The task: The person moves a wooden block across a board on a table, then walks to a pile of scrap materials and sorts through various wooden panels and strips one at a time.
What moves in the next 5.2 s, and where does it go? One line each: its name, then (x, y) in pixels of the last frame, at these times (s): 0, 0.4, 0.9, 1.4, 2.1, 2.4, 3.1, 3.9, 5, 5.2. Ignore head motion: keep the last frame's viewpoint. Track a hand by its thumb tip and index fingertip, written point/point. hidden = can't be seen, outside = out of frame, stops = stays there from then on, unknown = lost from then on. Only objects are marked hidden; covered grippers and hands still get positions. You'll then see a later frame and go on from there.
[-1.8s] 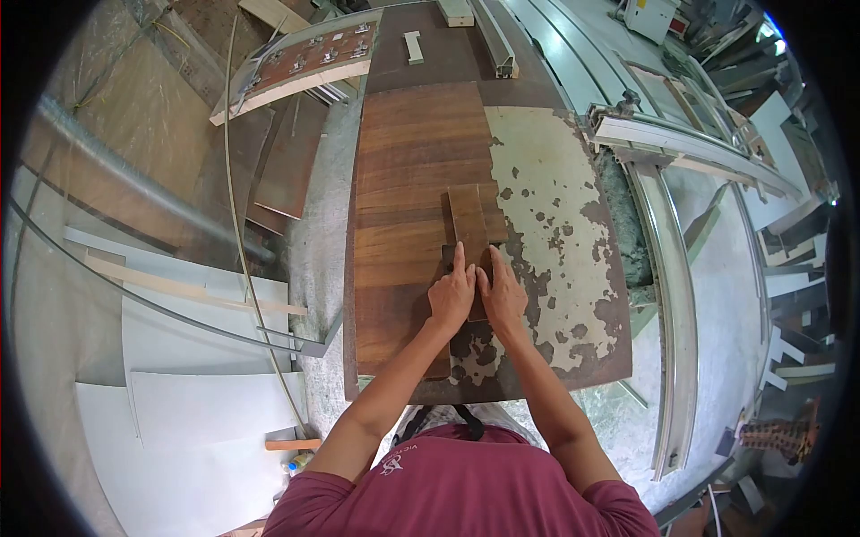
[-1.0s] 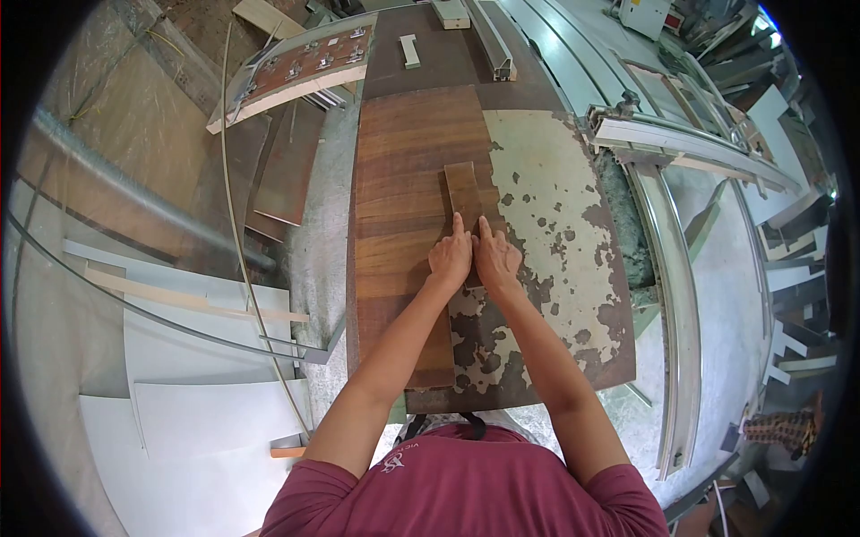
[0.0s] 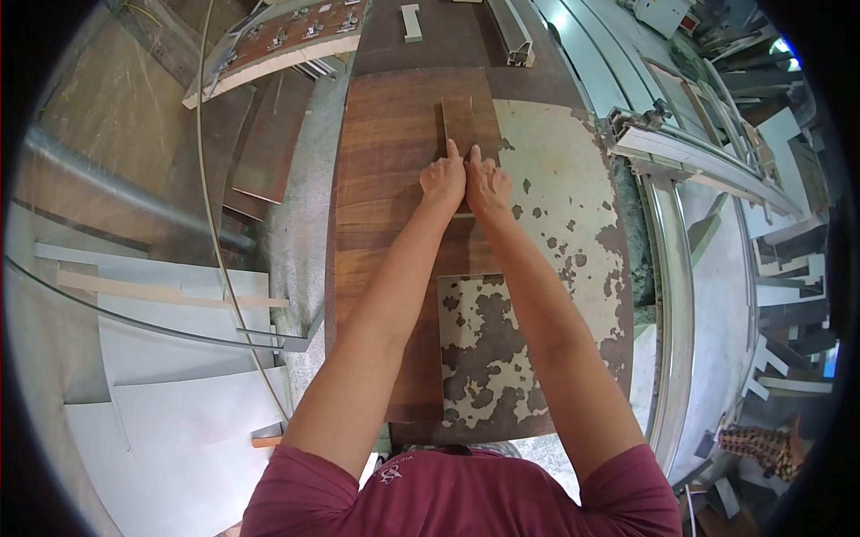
brown rectangular wooden block: (462, 150) (460, 111) (461, 114) (484, 204) (497, 192) (491, 146) (481, 109) (474, 251) (457, 160) (457, 137)
left hand: (462, 160)/(447, 141) (459, 116)/(447, 104) (454, 123)/(445, 107) (485, 220)/(468, 193) (502, 202)/(483, 178) (494, 157)/(477, 138) (481, 116)/(468, 102) (470, 272)/(456, 244) (455, 172)/(442, 153) (455, 148)/(443, 131)
right hand: (465, 165)/(479, 154) (468, 122)/(475, 119) (463, 126)/(474, 123) (490, 225)/(503, 203) (504, 207)/(516, 191) (497, 162)/(507, 151) (488, 122)/(494, 111) (476, 276)/(491, 249) (461, 177)/(474, 157) (461, 153)/(473, 136)

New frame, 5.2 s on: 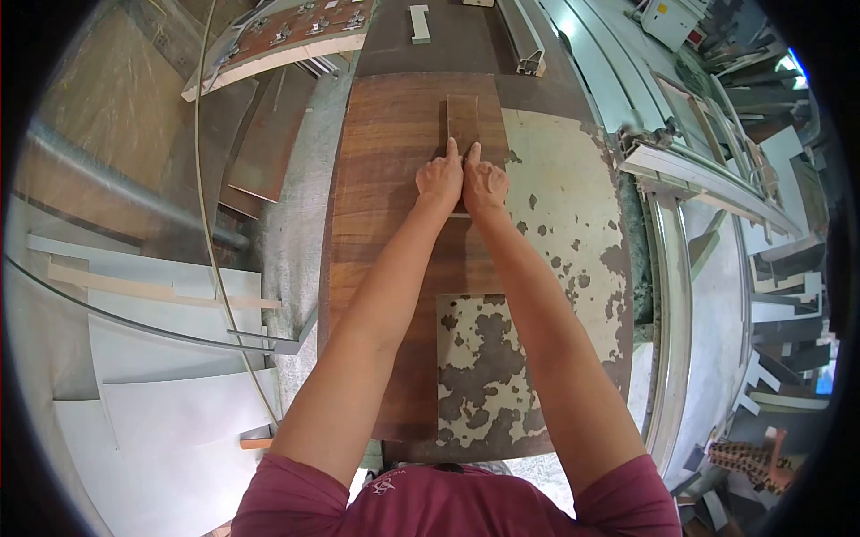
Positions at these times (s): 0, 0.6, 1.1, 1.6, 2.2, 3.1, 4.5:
brown rectangular wooden block: (464, 148) (464, 109) (471, 137) (477, 245) (455, 289) (440, 177) (434, 203)
left hand: (461, 159)/(449, 140) (462, 113)/(452, 100) (468, 146)/(456, 129) (472, 262)/(461, 233) (450, 309)/(438, 278) (434, 190)/(425, 169) (425, 215)/(419, 192)
right hand: (467, 165)/(481, 147) (471, 119)/(480, 108) (480, 154)/(487, 136) (485, 272)/(497, 243) (466, 311)/(478, 283) (449, 196)/(461, 172) (443, 225)/(453, 202)

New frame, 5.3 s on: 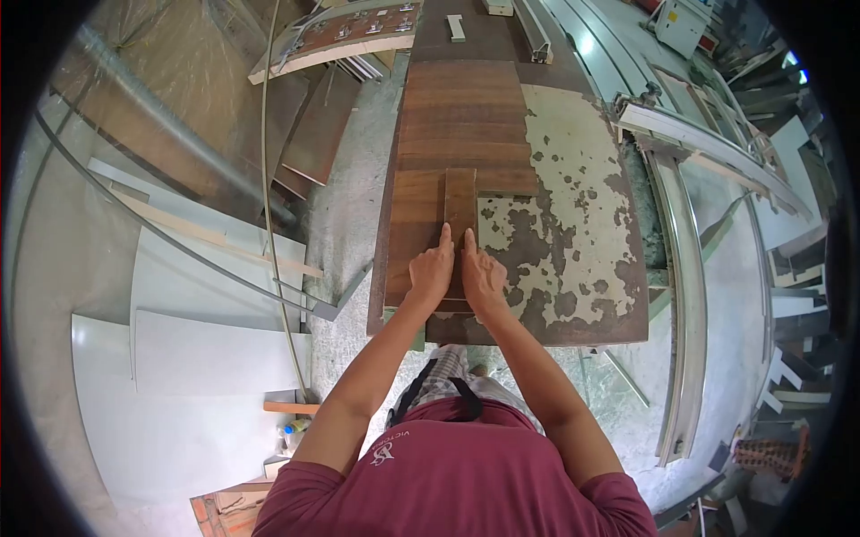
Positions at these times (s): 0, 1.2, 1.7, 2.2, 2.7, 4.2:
brown rectangular wooden block: (460, 234) (461, 79) (463, 102) (461, 209) (453, 267) (441, 84)
left hand: (451, 247)/(444, 225) (454, 84)/(453, 77) (454, 109)/(452, 102) (456, 226)/(448, 205) (449, 288)/(440, 263) (438, 90)/(435, 81)
right hand: (465, 253)/(471, 231) (470, 85)/(471, 83) (473, 112)/(474, 105) (475, 235)/(477, 208) (471, 294)/(471, 265) (450, 92)/(450, 85)

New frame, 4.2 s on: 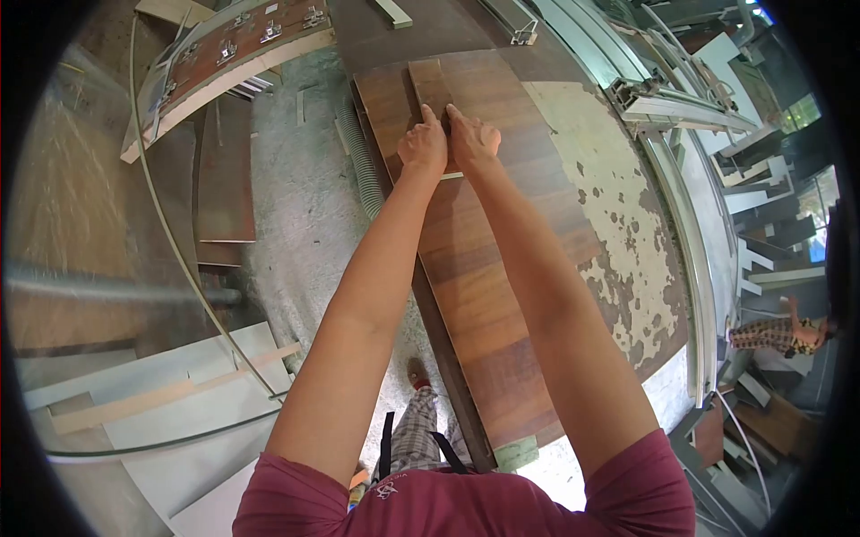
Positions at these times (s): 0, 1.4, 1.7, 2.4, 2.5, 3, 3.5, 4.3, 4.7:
brown rectangular wooden block: (437, 113) (531, 349) (547, 410) (522, 413) (517, 399) (498, 341) (466, 258) (434, 167) (422, 131)
left hand: (437, 124)/(422, 106) (532, 371)/(516, 347) (545, 428)/(533, 410) (521, 432)/(505, 413) (517, 421)/(500, 401) (499, 368)/(480, 341) (471, 285)/(451, 256) (439, 189)/(421, 167) (426, 149)/(408, 127)
right hand: (458, 125)/(449, 110) (552, 361)/(547, 338) (564, 420)/(564, 401) (541, 426)/(541, 406) (536, 414)/(535, 392) (523, 362)/(518, 335) (496, 282)/(488, 253) (461, 191)/(456, 165) (447, 148)/(438, 124)

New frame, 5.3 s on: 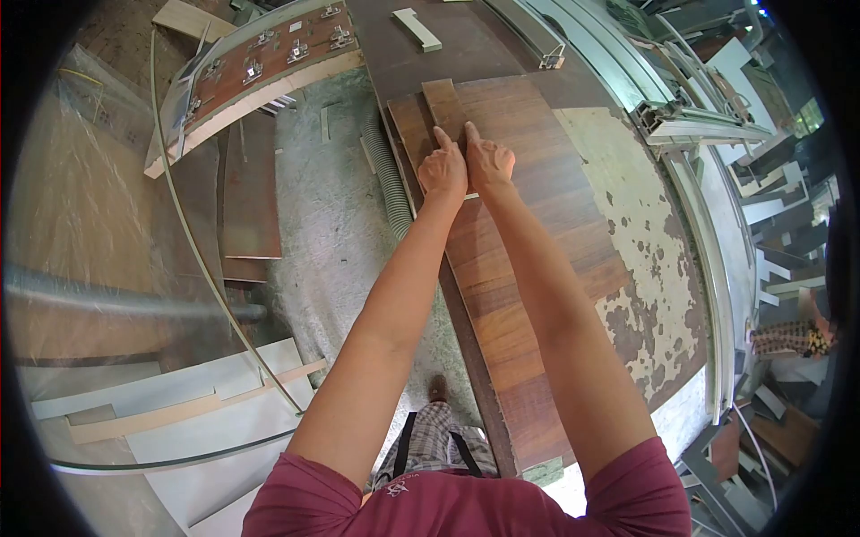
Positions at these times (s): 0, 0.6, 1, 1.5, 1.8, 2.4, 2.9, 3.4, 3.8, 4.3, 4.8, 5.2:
brown rectangular wooden block: (451, 133) (506, 258) (544, 433) (542, 479) (537, 470) (524, 413) (494, 320) (443, 197) (423, 135) (433, 138) (485, 237) (528, 348)
left hand: (457, 145)/(440, 131) (507, 284)/(485, 265) (540, 457)/(523, 439) (539, 499)/(522, 483) (537, 488)/(521, 471) (523, 433)/(505, 410) (497, 345)/(476, 313) (450, 217)/(429, 192) (426, 146)/(410, 131) (437, 149)/(417, 133) (492, 254)/(466, 224) (529, 370)/(509, 338)
right hand: (472, 150)/(468, 130) (530, 278)/(532, 266) (559, 448)/(566, 431) (559, 491)/(566, 479) (554, 478)/(558, 463) (543, 422)/(543, 400) (518, 332)/(516, 309) (466, 204)/(465, 186) (441, 140)/(441, 127) (445, 151)/(456, 142) (500, 271)/(512, 248) (542, 364)/(554, 352)

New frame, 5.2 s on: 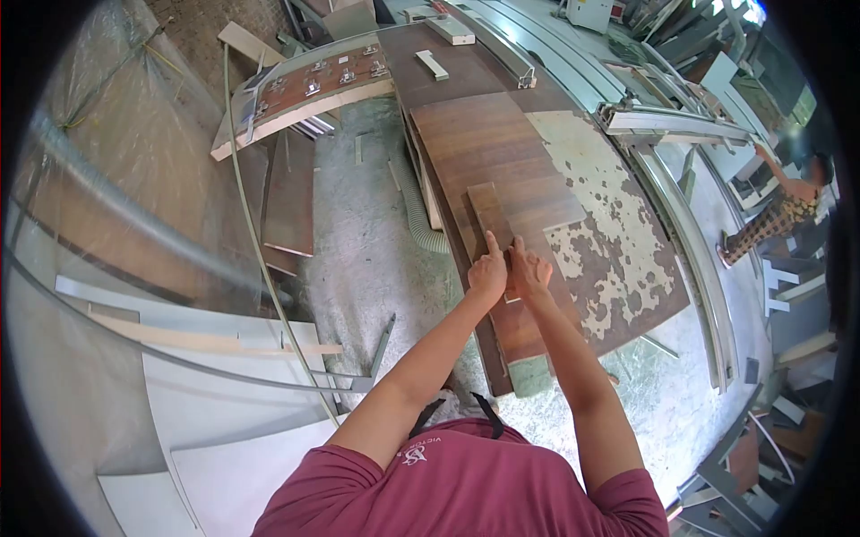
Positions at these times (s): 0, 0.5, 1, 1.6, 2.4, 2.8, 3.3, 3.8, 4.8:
brown rectangular wooden block: (499, 238) (513, 309) (512, 311) (493, 253) (490, 233) (492, 234) (480, 223) (474, 214) (447, 148)
left hand: (501, 255)/(485, 231) (516, 331)/(499, 305) (517, 333)/(499, 308) (501, 278)/(485, 250) (493, 251)/(480, 226) (496, 251)/(481, 226) (480, 250)/(462, 227) (474, 233)/(459, 208) (451, 160)/(439, 145)
right hand: (511, 250)/(520, 244) (527, 326)/(533, 311) (524, 330)/(530, 306) (509, 257)/(512, 243) (502, 231)/(507, 222) (501, 257)/(515, 239) (482, 260)/(503, 235) (479, 232)/(494, 209) (455, 155)/(461, 143)

